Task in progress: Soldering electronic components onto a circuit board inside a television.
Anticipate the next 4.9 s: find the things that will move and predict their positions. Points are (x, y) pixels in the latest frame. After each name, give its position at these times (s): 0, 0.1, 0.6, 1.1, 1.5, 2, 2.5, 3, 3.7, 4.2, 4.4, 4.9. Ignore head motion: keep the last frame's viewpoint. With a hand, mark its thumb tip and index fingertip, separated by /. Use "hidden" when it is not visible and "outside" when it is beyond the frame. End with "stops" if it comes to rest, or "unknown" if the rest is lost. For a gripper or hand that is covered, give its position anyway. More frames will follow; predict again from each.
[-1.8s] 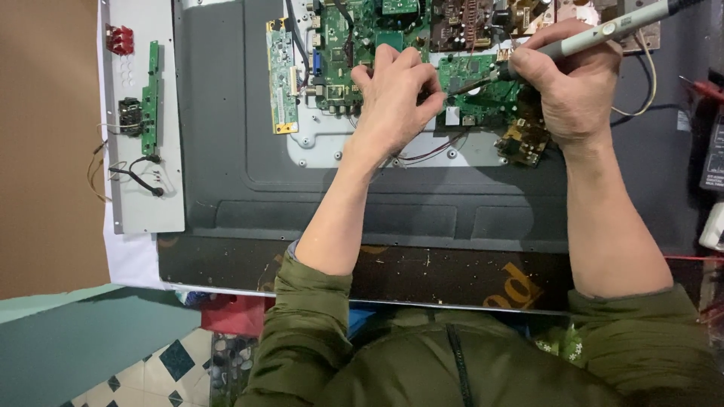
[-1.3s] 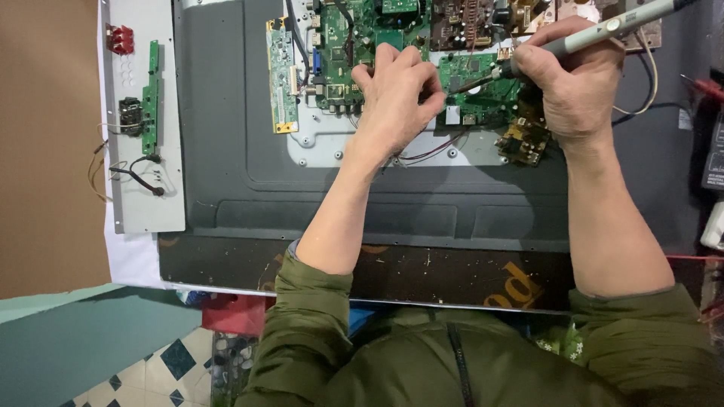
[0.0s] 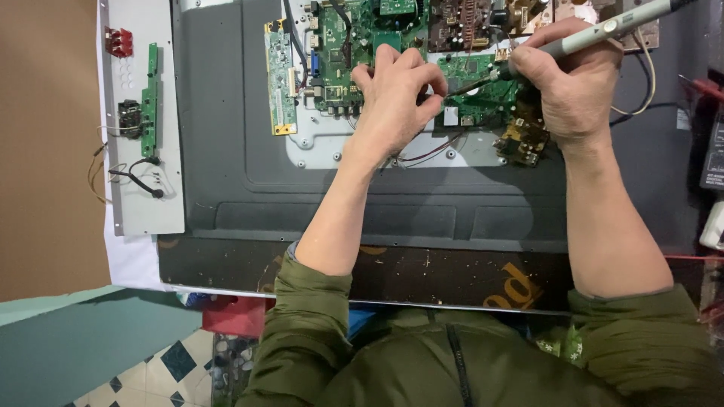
left hand: (438, 95)/(441, 96) (438, 94)/(441, 96) (435, 95)/(436, 99) (433, 96)/(434, 100) (433, 96)/(433, 100) (429, 96)/(425, 104) stops

